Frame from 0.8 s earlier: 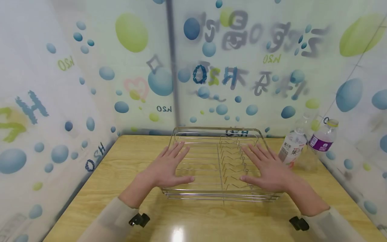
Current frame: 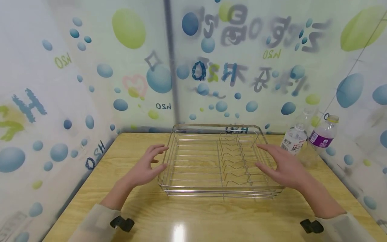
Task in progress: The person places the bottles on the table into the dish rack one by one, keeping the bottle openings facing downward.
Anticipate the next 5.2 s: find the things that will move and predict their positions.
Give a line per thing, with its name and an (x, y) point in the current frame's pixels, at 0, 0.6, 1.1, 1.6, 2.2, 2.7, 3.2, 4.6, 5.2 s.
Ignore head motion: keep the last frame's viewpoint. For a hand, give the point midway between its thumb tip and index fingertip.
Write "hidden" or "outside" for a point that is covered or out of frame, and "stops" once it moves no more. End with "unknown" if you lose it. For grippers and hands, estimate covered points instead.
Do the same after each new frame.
pink-labeled plastic bottle: (294, 141) (294, 141) (294, 141) (294, 141) (292, 145) (289, 145) (289, 146) (285, 132) (272, 123)
right hand: (253, 155) (266, 154) (289, 149) (299, 139) (295, 136) (291, 138) (289, 144) (285, 134) (272, 127)

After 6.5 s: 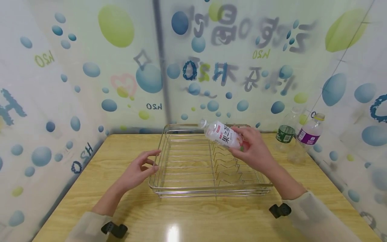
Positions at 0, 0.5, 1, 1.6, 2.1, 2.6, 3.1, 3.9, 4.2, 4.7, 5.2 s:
pink-labeled plastic bottle: (225, 136) (217, 142) (209, 150) (207, 154) (205, 154) (202, 152) (204, 150) (206, 147) (205, 145) (202, 140) (202, 141)
left hand: (156, 159) (163, 151) (192, 150) (200, 156) (194, 156) (188, 157) (191, 158) (197, 152) (197, 151) (196, 146) (195, 145)
right hand: (228, 140) (222, 145) (216, 151) (212, 155) (212, 154) (218, 149) (215, 143) (210, 135) (208, 133) (203, 137) (201, 137)

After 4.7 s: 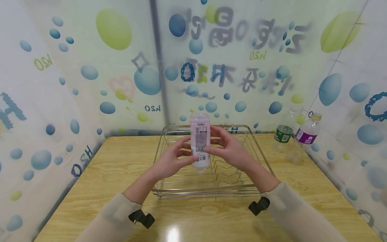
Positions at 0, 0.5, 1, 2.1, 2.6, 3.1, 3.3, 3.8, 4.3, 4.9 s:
pink-labeled plastic bottle: (201, 141) (201, 142) (202, 141) (198, 124) (189, 115) (181, 116) (178, 119) (173, 123) (170, 131) (170, 134)
left hand: (194, 147) (193, 146) (175, 148) (153, 164) stops
right hand: (201, 138) (200, 138) (202, 139) (198, 121) (189, 111) (182, 113) (178, 115) (173, 120) (170, 128) (170, 130)

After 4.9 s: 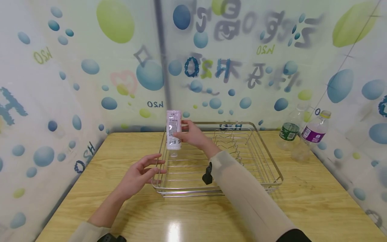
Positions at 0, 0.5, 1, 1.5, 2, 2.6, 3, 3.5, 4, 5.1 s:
right hand: (174, 128) (174, 128) (174, 129) (175, 129) (177, 127) (183, 110) (202, 104) (238, 119) (273, 136) (311, 142)

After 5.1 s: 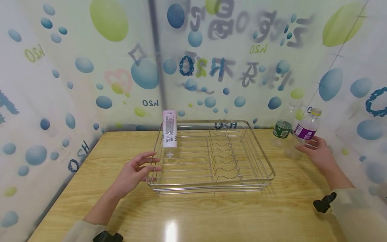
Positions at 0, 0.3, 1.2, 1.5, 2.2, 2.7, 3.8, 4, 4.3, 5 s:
purple-labeled clear bottle: (302, 134) (302, 134) (287, 122) (272, 120) (233, 132) (220, 147) (211, 152) (211, 151) stops
left hand: (152, 160) (152, 160) (152, 159) (151, 160) (159, 152) (184, 148) (185, 156) (184, 155) (184, 154) (198, 153)
right hand: (303, 139) (297, 141) (281, 134) (269, 130) (240, 139) (229, 150) (234, 146) (235, 146) (234, 145) (228, 138)

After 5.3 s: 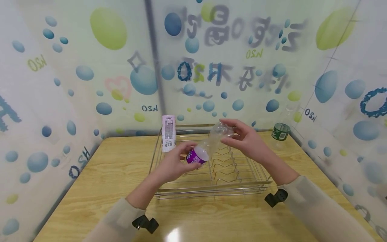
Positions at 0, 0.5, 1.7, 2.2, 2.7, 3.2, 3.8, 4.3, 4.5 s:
purple-labeled clear bottle: (206, 147) (204, 145) (201, 142) (203, 142) (205, 141) (204, 137) (197, 126) (192, 118) (190, 117)
left hand: (196, 155) (195, 152) (196, 148) (180, 150) (153, 155) (153, 164) stops
right hand: (218, 130) (215, 126) (199, 140) (200, 140) (202, 139) (201, 134) (193, 121) (189, 113) (187, 113)

